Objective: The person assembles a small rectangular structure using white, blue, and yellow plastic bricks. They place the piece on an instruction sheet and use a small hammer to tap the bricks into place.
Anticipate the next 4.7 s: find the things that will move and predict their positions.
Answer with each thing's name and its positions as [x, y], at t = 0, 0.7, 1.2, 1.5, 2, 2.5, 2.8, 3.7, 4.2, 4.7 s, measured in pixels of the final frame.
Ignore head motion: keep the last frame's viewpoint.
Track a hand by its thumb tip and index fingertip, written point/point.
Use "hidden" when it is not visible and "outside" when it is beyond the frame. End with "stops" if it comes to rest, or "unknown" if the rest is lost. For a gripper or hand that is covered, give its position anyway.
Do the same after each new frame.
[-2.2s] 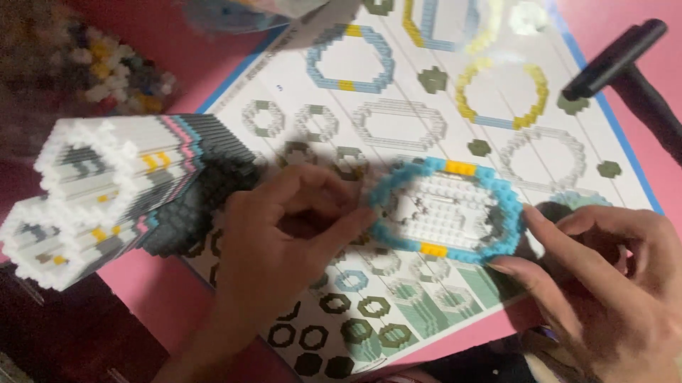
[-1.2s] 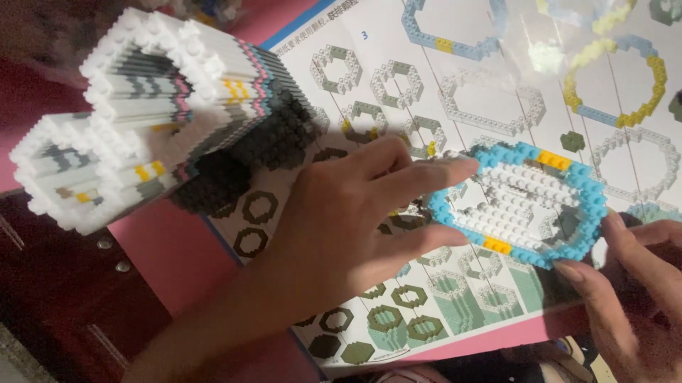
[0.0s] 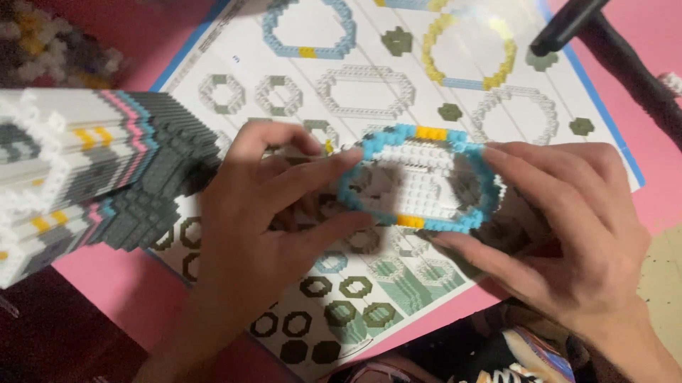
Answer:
blue, white and yellow brick assembly: [420, 179] [412, 178] [422, 179] [424, 177] [423, 180] [419, 186] [423, 198] [519, 284] [545, 304] [516, 277]
left hand: [369, 217]/[355, 157] [362, 233]/[338, 168] [410, 266]/[389, 136] [412, 265]/[393, 137] [419, 265]/[394, 133] [409, 256]/[377, 124] [403, 287]/[357, 158] outside outside [452, 331]/[444, 333]
right hand: [434, 239]/[495, 155] [450, 236]/[480, 144] [449, 235]/[483, 148] [452, 256]/[501, 163] [445, 258]/[485, 172] [449, 247]/[530, 155] [460, 250]/[509, 163] [553, 273]/[642, 171] [635, 288]/[602, 221] [591, 267]/[569, 238]

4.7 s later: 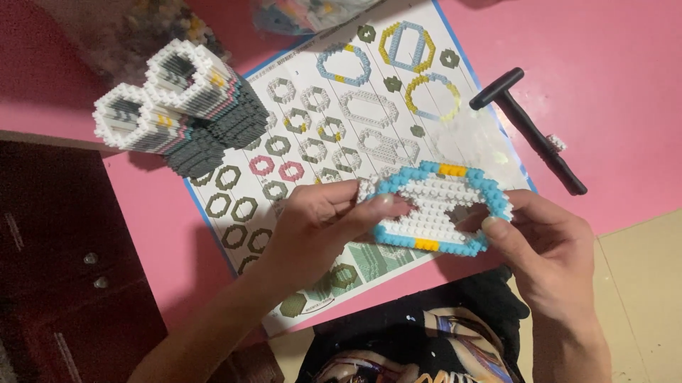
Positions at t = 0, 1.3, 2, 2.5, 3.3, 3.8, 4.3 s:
blue, white and yellow brick assembly: [437, 209] [406, 171] [376, 153] [387, 161] [389, 159] [387, 160] [383, 162]
small black hammer: [530, 131] [530, 131] [531, 130] [586, 171] [484, 253] [446, 243] [431, 242]
left hand: [389, 203]/[387, 230] [367, 205]/[353, 153] [349, 191]/[320, 197] [376, 215]/[332, 171] [370, 212]/[334, 168] [363, 213]/[333, 169] [369, 223]/[346, 148]
right hand: [487, 222]/[479, 209] [452, 177]/[453, 160] [561, 185]/[568, 166] [617, 242]/[599, 239] [496, 294]/[486, 291] [478, 291]/[473, 293] [469, 293]/[463, 297]

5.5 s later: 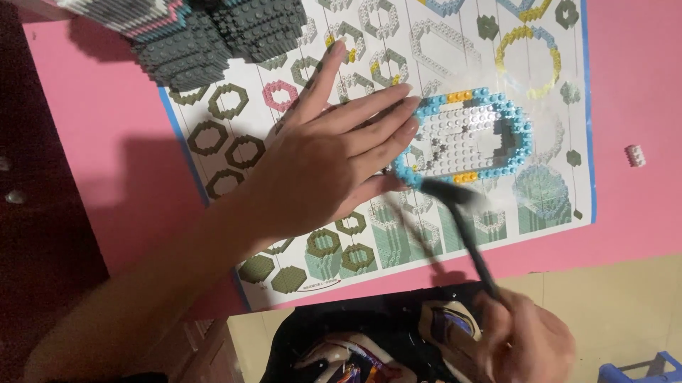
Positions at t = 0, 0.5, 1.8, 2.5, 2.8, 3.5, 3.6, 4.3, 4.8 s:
small black hammer: [470, 239] [437, 230] [464, 182] [612, 183] [651, 161] [604, 94] stops
left hand: [400, 177]/[417, 126] [391, 182]/[417, 121] [405, 189]/[397, 80] [410, 204]/[406, 98] [436, 203]/[420, 109] [449, 191]/[435, 118] [449, 190]/[435, 118] [436, 198]/[409, 119] [434, 192]/[420, 119]
right hand: [502, 303]/[485, 301] [465, 298]/[466, 296] [503, 262]/[482, 263] [612, 276]/[567, 281] [644, 245]/[614, 243] [497, 202]/[557, 118] [498, 195]/[543, 122] [494, 188]/[536, 126] [497, 199]/[538, 118]

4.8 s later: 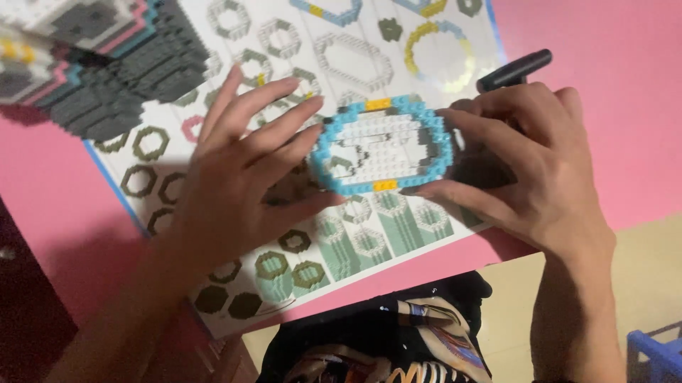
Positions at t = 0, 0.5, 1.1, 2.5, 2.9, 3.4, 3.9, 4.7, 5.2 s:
blue, white and yellow brick assembly: [382, 146] [385, 143] [408, 154] [416, 153] [419, 154] [424, 156] [419, 158] [413, 157] [420, 154]
small black hammer: [516, 74] [516, 74] [523, 149] [527, 190] [535, 196] [489, 169] [501, 177] [506, 226] [526, 200]
left hand: [345, 208]/[321, 137] [349, 198]/[327, 117] [450, 179]/[427, 62] [431, 174]/[425, 70] [432, 175]/[425, 70] [433, 176]/[428, 71] [430, 176]/[426, 66] [426, 174]/[418, 69] [426, 173]/[420, 70]
right hand: [425, 201]/[448, 116] [497, 199]/[557, 128] [547, 201]/[560, 196] [531, 253]/[531, 258] [540, 262]/[525, 275] [527, 248]/[520, 263] [529, 245]/[516, 264] [536, 292]/[514, 293] [530, 266]/[509, 275]

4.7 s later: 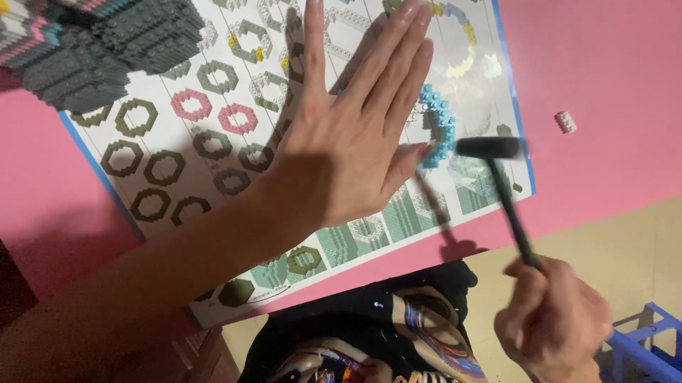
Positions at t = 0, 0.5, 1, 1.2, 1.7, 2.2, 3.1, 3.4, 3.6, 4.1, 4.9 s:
blue, white and yellow brick assembly: [426, 127] [432, 125] [428, 127] [428, 127] [428, 125] [431, 121] [428, 125] [434, 125] [433, 126] [432, 123] [387, 124]
small black hammer: [508, 204] [528, 178] [501, 171] [498, 172] [517, 213] [506, 201] [503, 219] [517, 235] [511, 221] [523, 213] [477, 209]
left hand: [441, 143]/[435, 35] [440, 143]/[436, 37] [438, 143]/[437, 36] [439, 143]/[437, 37] [433, 141]/[433, 39] [436, 137]/[435, 39] [433, 137]/[433, 39] [428, 131]/[436, 38] [426, 132]/[435, 39] [438, 134]/[443, 39] [356, 153]/[323, 165]
right hand: [537, 268]/[513, 271] [531, 243]/[509, 254] [530, 248]/[508, 248] [526, 246]/[510, 249] [531, 271]/[512, 268] [519, 263]/[503, 263] [531, 288]/[502, 283] [522, 286]/[493, 287] [522, 277]/[496, 281] [538, 278]/[503, 276] [513, 275]/[486, 278]

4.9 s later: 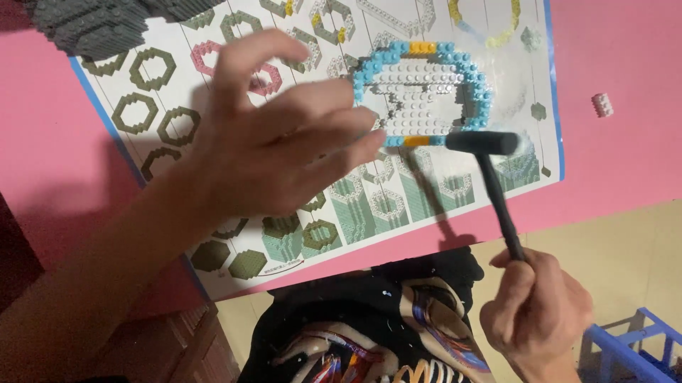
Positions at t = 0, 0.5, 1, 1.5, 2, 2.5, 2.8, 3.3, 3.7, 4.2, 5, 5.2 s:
small black hammer: [497, 197] [509, 216] [516, 214] [492, 201] [528, 213] [549, 208] [528, 185] [498, 200] [457, 195] [472, 195] [456, 194] [469, 203]
left hand: [383, 126]/[349, 136] [376, 146]/[357, 139] [375, 145]/[346, 144] [370, 137]/[341, 144] [371, 139]/[347, 142] [372, 140]/[343, 143] [372, 136]/[340, 142] [370, 142]/[346, 142] [373, 139]/[348, 140] [400, 178]/[355, 121] [374, 140]/[312, 114] [376, 155]/[309, 114]
right hand: [531, 265]/[500, 268] [529, 273]/[501, 277] [517, 265]/[489, 270] [529, 278]/[494, 280] [544, 287]/[513, 284] [534, 278]/[503, 273] [546, 266]/[522, 270] [522, 281]/[497, 284] [493, 270]/[472, 273] [506, 261]/[478, 265] [483, 249]/[464, 261] [497, 256]/[474, 264]

